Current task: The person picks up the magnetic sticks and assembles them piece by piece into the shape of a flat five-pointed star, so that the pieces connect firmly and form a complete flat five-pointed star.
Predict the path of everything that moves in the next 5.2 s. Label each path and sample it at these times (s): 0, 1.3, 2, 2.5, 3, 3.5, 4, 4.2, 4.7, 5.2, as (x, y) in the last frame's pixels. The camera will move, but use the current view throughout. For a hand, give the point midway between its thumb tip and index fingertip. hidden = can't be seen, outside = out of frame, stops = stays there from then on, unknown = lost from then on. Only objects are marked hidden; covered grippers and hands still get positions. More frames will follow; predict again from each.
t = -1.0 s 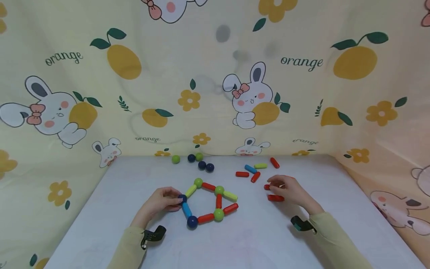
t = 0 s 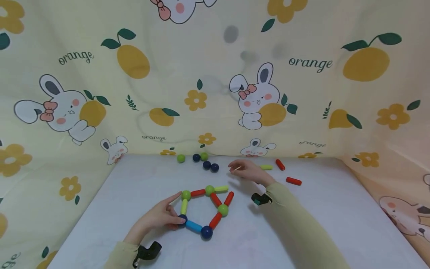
dark blue magnetic ball: (215, 168) (214, 170) (216, 176) (215, 180) (216, 181) (218, 182) (220, 182) (220, 181) (209, 179) (204, 177)
lime green magnetic stick: (221, 189) (217, 189) (207, 188) (208, 188) (208, 188) (208, 188) (211, 188) (210, 187) (204, 187) (199, 186)
left hand: (187, 206) (191, 199) (185, 208) (186, 210) (187, 209) (188, 206) (200, 194) (205, 191) (202, 194) (198, 194)
right hand: (234, 170) (218, 170) (219, 173) (219, 177) (223, 177) (232, 192) (228, 200) (228, 200) (230, 195) (243, 195)

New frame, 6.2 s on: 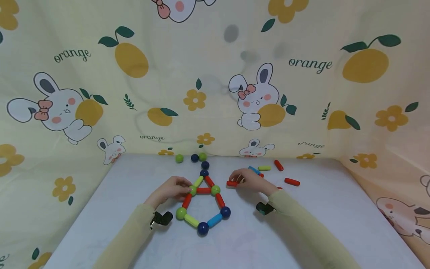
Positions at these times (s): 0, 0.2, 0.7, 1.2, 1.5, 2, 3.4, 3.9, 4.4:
dark blue magnetic ball: (204, 173) (204, 173) (204, 173) (204, 173) (204, 173) (204, 173) (204, 173) (193, 179) (185, 186)
red magnetic stick: (232, 184) (227, 188) (227, 190) (227, 191) (227, 191) (227, 191) (227, 191) (222, 188) (215, 179)
red magnetic stick: (281, 201) (281, 201) (281, 201) (281, 201) (278, 201) (265, 199) (235, 204) (233, 198) (229, 182)
lime green magnetic stick: (198, 182) (198, 182) (198, 182) (198, 182) (198, 182) (198, 182) (198, 182) (191, 188) (189, 196)
left hand: (196, 188) (196, 188) (196, 188) (196, 188) (196, 188) (196, 188) (198, 185) (194, 177) (189, 183)
right hand: (237, 183) (231, 187) (232, 189) (266, 178) (278, 195) (267, 199) (237, 219) (235, 212) (238, 195)

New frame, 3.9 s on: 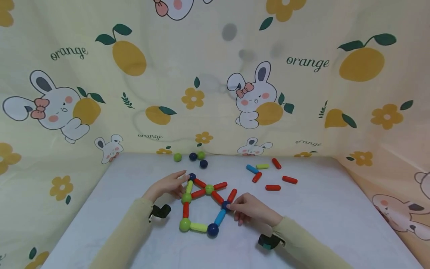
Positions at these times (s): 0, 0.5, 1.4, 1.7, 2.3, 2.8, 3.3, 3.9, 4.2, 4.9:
magnetic stick and ball star frame: (206, 205) (210, 202) (224, 204) (229, 203) stops
dark blue magnetic ball: (191, 177) (184, 184) (189, 208) (198, 219) stops
dark blue magnetic ball: (204, 164) (204, 164) (204, 164) (204, 164) (204, 164) (203, 164) (203, 172) (208, 178) stops
red magnetic stick: (220, 186) (214, 178) (210, 183) (211, 188) stops
red magnetic stick: (232, 196) (228, 180) (223, 178) (221, 178) stops
lime green magnetic stick: (189, 187) (188, 194) (201, 213) (212, 220) stops
left hand: (193, 175) (188, 182) (195, 202) (204, 211) (203, 167) (209, 165) (210, 171) (212, 176) stops
right hand: (233, 210) (237, 193) (254, 198) (257, 192) (257, 191) (257, 191) (257, 191) (257, 189) (248, 176) (227, 178)

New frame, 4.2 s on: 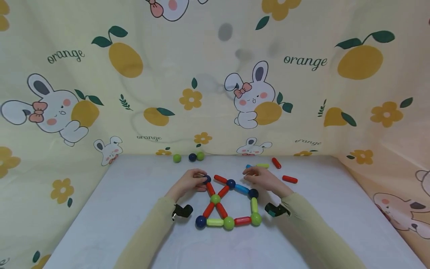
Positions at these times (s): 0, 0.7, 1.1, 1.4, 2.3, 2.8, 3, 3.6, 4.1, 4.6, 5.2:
magnetic stick and ball star frame: (230, 203) (229, 204) (229, 204) (229, 204) (227, 203) (214, 205) stops
dark blue magnetic ball: (201, 222) (201, 222) (201, 222) (201, 222) (198, 220) (183, 195) stops
dark blue magnetic ball: (208, 179) (208, 179) (210, 179) (209, 180) (210, 178) (216, 173) stops
red magnetic stick: (275, 187) (275, 187) (275, 187) (275, 187) (275, 187) (275, 187) (275, 187) (264, 185) (240, 189) stops
lime green magnetic stick: (215, 222) (215, 222) (215, 222) (215, 222) (212, 221) (189, 204) stops
left hand: (211, 176) (211, 177) (212, 177) (211, 176) (204, 211) (187, 190) stops
right hand: (248, 176) (226, 178) (226, 180) (227, 178) (233, 179) (250, 176) (264, 175) (266, 186) (242, 190) (254, 181) (291, 178)

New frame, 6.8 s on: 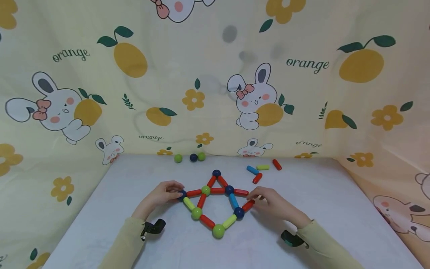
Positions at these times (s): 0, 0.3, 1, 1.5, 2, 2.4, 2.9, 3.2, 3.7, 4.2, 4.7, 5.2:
magnetic stick and ball star frame: (216, 205) (216, 205) (221, 207) (222, 206) (222, 206) (234, 211) stops
dark blue magnetic ball: (183, 195) (183, 195) (193, 231) (213, 239) (215, 240) (252, 248) (259, 248) stops
dark blue magnetic ball: (216, 173) (216, 173) (196, 185) (189, 195) (190, 198) (202, 223) (206, 229) stops
red magnetic stick: (212, 182) (212, 182) (200, 195) (200, 204) (200, 204) (215, 223) (220, 227) stops
red magnetic stick: (222, 182) (222, 182) (207, 187) (201, 192) (201, 193) (209, 211) (212, 215) stops
red magnetic stick: (241, 192) (241, 192) (226, 180) (214, 178) (215, 178) (212, 190) stops
red magnetic stick: (248, 205) (248, 205) (239, 183) (227, 175) (227, 175) (221, 181) stops
green magnetic ball: (178, 158) (178, 158) (178, 158) (178, 158) (178, 158) (178, 158) (178, 158) (178, 158) (180, 163) (194, 174) (206, 181) (208, 182)
lime green magnetic stick: (189, 204) (189, 204) (208, 229) (225, 229) (226, 229) (255, 232) (259, 231) stops
left hand: (187, 190) (190, 185) (200, 200) (202, 200) (193, 185) (201, 200) (183, 164) (175, 149) (187, 160) (199, 170) (211, 177) (213, 179)
right hand: (253, 203) (252, 216) (250, 197) (250, 190) (253, 195) (257, 190) stops

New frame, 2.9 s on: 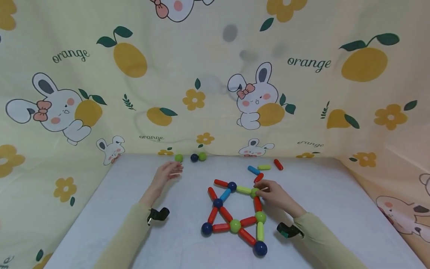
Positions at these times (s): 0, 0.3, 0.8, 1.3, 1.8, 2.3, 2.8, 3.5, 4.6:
green magnetic ball: (179, 158) (179, 158) (180, 163) (195, 174) (207, 182) stops
left hand: (183, 164) (176, 149) (188, 160) (200, 170) (211, 177) (214, 179) (212, 178) (212, 178) (210, 183)
right hand: (258, 190) (258, 190) (258, 190) (258, 190) (258, 190) (258, 190) (246, 176) (227, 181) (232, 180)

